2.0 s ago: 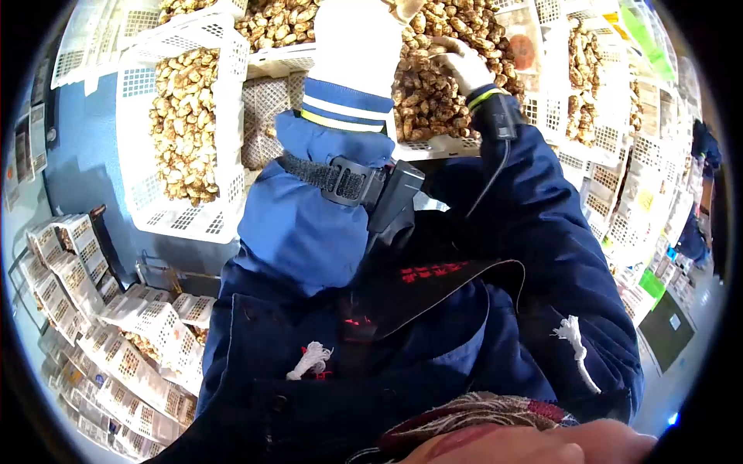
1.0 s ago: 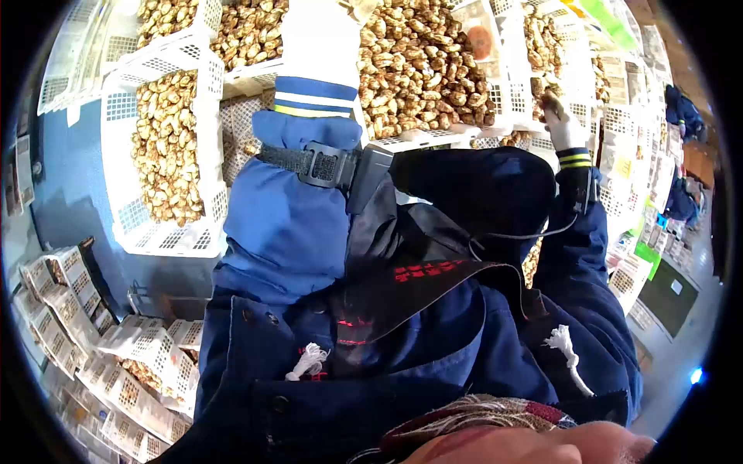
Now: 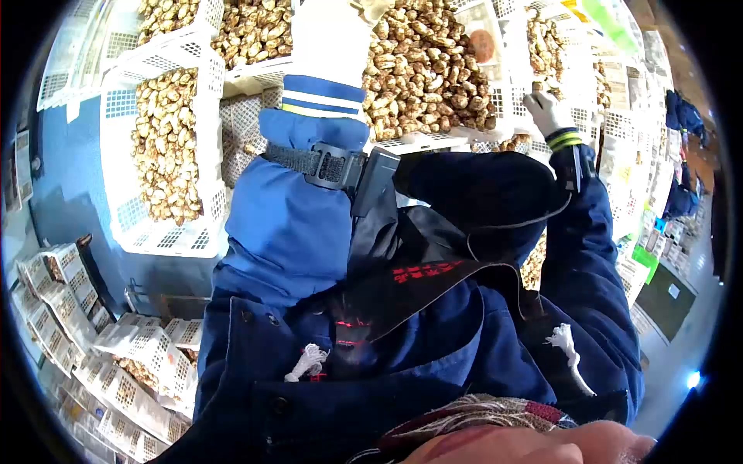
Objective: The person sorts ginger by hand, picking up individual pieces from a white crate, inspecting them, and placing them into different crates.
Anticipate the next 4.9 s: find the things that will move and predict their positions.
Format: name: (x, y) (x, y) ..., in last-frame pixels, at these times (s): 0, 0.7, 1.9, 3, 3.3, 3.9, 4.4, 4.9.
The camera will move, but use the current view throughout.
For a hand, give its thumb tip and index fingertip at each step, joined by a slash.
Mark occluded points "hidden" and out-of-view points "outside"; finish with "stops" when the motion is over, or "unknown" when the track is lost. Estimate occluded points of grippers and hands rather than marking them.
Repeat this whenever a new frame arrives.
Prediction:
knobby tan ginger piece: hidden hidden hidden hidden hidden (406, 70) (472, 40) (488, 52)
left hand: outside outside outside outside outside outside (431, 23)/(439, 0) (467, 45)/(472, 27)
right hand: (523, 99)/(526, 97) (418, 64)/(415, 58) (456, 65)/(450, 61) (442, 58)/(444, 46) (537, 129)/(539, 121) (417, 72)/(401, 55) (467, 61)/(488, 36) (483, 61)/(481, 40)

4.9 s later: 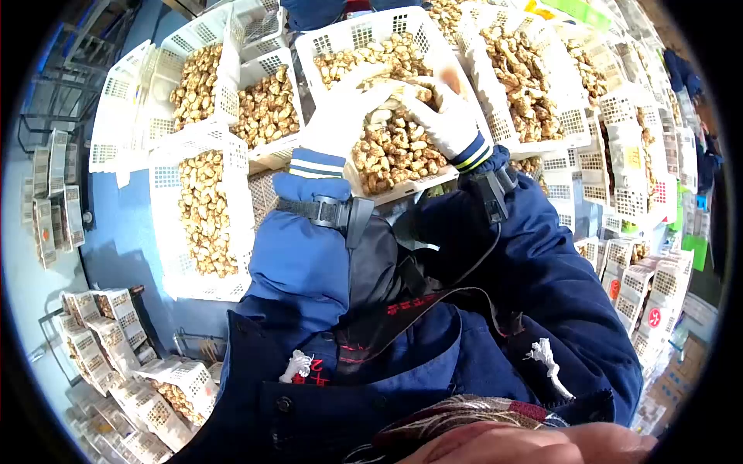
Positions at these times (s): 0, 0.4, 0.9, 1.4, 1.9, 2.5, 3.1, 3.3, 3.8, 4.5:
pale ginger piece: hidden hidden hidden hidden hidden hidden (375, 127) (377, 115) (393, 115) (547, 198)
left hand: (382, 96)/(387, 78) (398, 83)/(399, 80) (332, 64)/(340, 55) (305, 69)/(320, 61) (296, 75)/(312, 65) (308, 70)/(325, 61) (303, 75)/(326, 62) (313, 76)/(325, 65) (390, 99)/(389, 79) (354, 82)/(355, 67)
right hand: (405, 102)/(409, 83) (413, 108)/(420, 72) (468, 94)/(467, 72) (371, 139)/(372, 117) (372, 128)/(373, 112) (367, 123)/(370, 119) (381, 130)/(377, 121) (381, 124)/(382, 110) (401, 97)/(382, 103) (543, 203)/(547, 187)

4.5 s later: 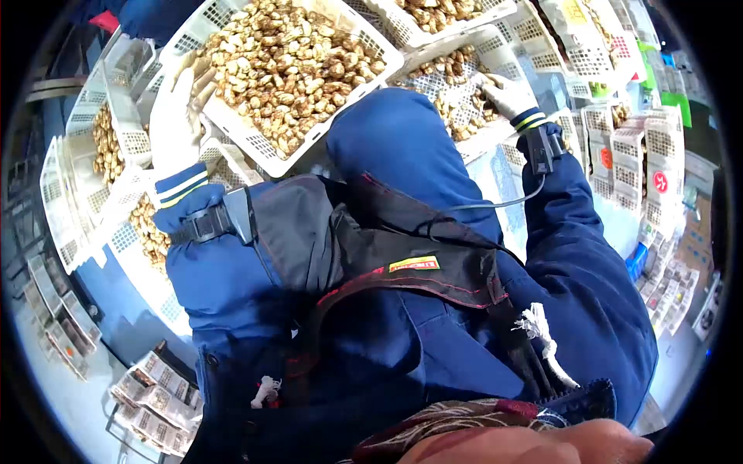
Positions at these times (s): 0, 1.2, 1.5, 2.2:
small ginger piece: hidden (320, 32) (324, 7) hidden
left hand: (184, 73)/(191, 57) (164, 74)/(180, 55) (170, 70)/(183, 50) (164, 74)/(180, 52)
right hand: (481, 87)/(480, 68) (334, 48)/(323, 34) (322, 20)/(321, 13) (320, 41)/(308, 42)

